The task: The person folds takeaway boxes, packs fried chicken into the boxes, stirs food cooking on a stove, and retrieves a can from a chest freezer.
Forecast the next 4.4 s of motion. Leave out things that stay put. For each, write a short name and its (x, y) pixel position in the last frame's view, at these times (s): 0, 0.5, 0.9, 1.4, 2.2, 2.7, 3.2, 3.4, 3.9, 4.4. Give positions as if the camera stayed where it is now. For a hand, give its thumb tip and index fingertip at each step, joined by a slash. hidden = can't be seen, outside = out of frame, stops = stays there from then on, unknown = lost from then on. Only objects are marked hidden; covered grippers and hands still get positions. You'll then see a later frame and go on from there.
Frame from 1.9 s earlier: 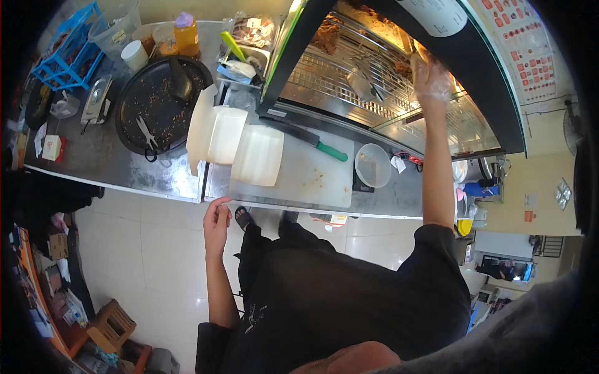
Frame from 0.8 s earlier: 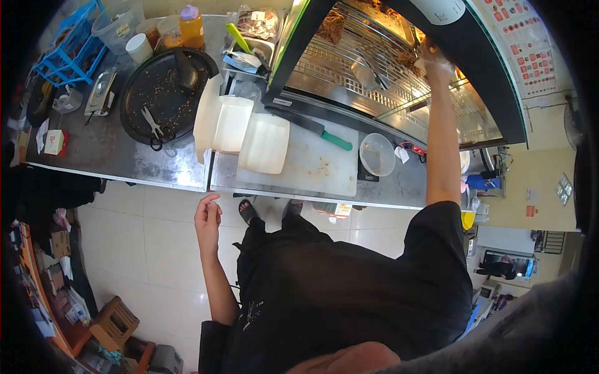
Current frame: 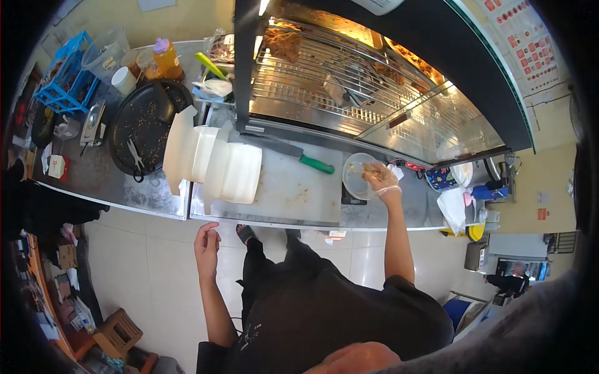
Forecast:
handful of fried chicken pieces: (371, 174) (362, 171) (358, 173) (358, 173) (358, 173) (358, 173) hidden hidden hidden hidden
handful of fried chicken pieces: hidden hidden hidden hidden hidden (364, 76) (368, 166) (363, 168) (357, 172) (357, 172)
left hand: (213, 231)/(218, 225) (274, 252)/(276, 245) (282, 251)/(283, 245) (276, 244)/(277, 237) (254, 250)/(256, 243) (272, 257)/(274, 250) (284, 256)/(286, 250) stops
right hand: (367, 174)/(371, 166) (374, 179)/(374, 171) (386, 177)/(390, 159) (396, 60)/(399, 53) (395, 40)/(402, 24) (382, 95)/(385, 92) (381, 178)/(372, 168) (379, 175)/(372, 165) (380, 177)/(378, 165) (397, 161)/(397, 152)

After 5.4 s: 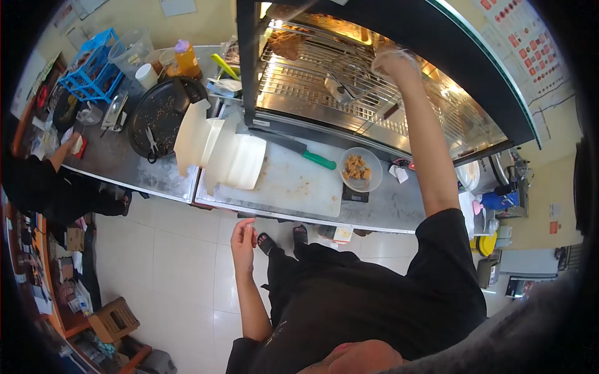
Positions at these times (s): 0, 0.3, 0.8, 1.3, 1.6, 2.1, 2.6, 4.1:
clear plastic bowl: (360, 170) (360, 170) (360, 170) (360, 170) (360, 170) (360, 170) (358, 168) (308, 152)
handful of fried chicken pieces: hidden hidden (387, 47) (369, 74) (393, 147) hidden hidden hidden
left hand: (250, 226)/(254, 221) (229, 229)/(233, 224) (224, 232)/(227, 226) (228, 232)/(232, 227) (230, 230)/(235, 224) (242, 222)/(247, 218) (229, 229)/(234, 224) (239, 198)/(239, 193)
right hand: (377, 48)/(382, 38) (386, 39)/(390, 28) (385, 36)/(393, 28) (362, 83)/(369, 76) (387, 147)/(397, 141) (405, 179)/(404, 181) (369, 191)/(369, 189) (321, 169)/(331, 154)

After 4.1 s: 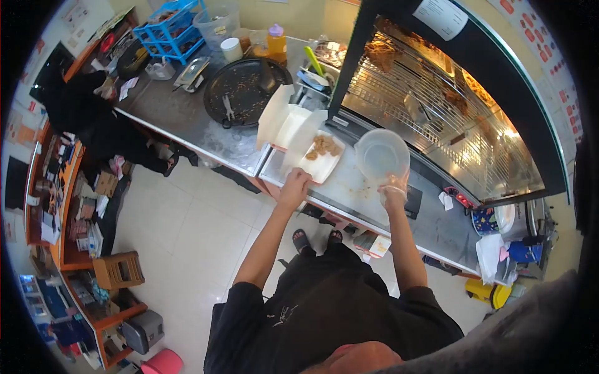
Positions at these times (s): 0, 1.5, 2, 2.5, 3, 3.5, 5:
clear plastic bowl: (382, 157) (418, 191) stops
left hand: (310, 182)/(310, 178) (311, 203)/(313, 194) (305, 205)/(308, 196) (299, 204)/(301, 196) (293, 202)/(295, 193) (284, 205)/(285, 197) (270, 216)/(272, 209)
right hand: (389, 175)/(400, 164) (437, 215)/(440, 211) (412, 213)/(416, 210) (427, 201)/(430, 197) (472, 101)/(474, 87) (467, 95)/(477, 89) (472, 78)/(479, 67)

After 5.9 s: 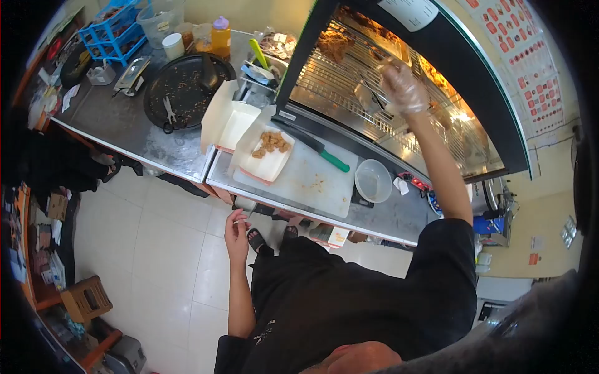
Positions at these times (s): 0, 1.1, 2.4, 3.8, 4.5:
handful of fried chicken pieces: (390, 68) (381, 172) (370, 180) stops
right hand: (385, 83)/(382, 72) (386, 179)/(388, 167) (380, 196)/(379, 194) (374, 200)/(372, 200) (405, 193)/(406, 186)

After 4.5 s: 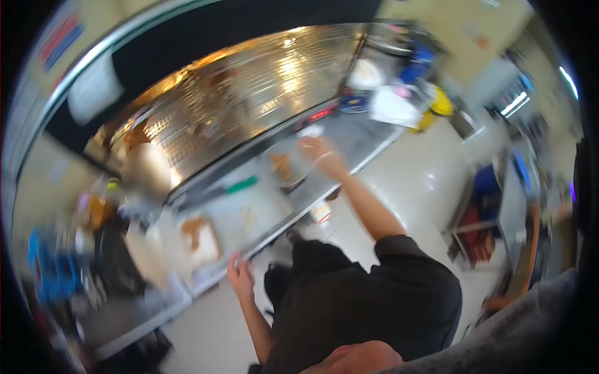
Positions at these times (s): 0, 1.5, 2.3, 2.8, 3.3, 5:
left hand: (241, 261)/(239, 254) (492, 310)/(489, 310) (527, 312)/(526, 311) (524, 313)/(524, 311) (525, 325)/(524, 325) (443, 349)/(441, 347)
right hand: (302, 155)/(298, 147) (444, 364)/(440, 365) (497, 352)/(497, 352) (496, 346)/(495, 346) (496, 341)/(495, 341) (481, 279)/(481, 277)

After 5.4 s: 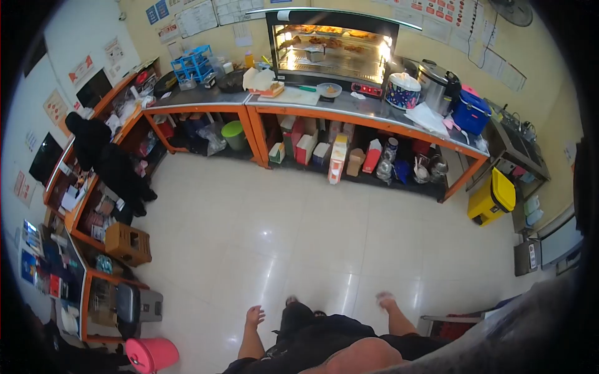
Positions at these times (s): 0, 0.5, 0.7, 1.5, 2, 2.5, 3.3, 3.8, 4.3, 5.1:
handful of fried chicken pieces: hidden hidden hidden hidden hidden hidden (291, 35) (321, 73) stops
left hand: (261, 306)/(262, 306) (281, 208)/(281, 212) (278, 179)/(280, 182) (279, 131)/(280, 135) (267, 135)/(269, 138) (264, 137)/(266, 140) (269, 132)/(270, 135) stops
right hand: (377, 301)/(376, 297) (358, 208)/(356, 210) (368, 180)/(366, 183) (303, 32)/(305, 28) (324, 28)/(326, 24) (325, 27)/(325, 24) (298, 39)/(298, 37) (324, 77)/(327, 77) (331, 77)/(332, 77) (330, 60)/(333, 62)

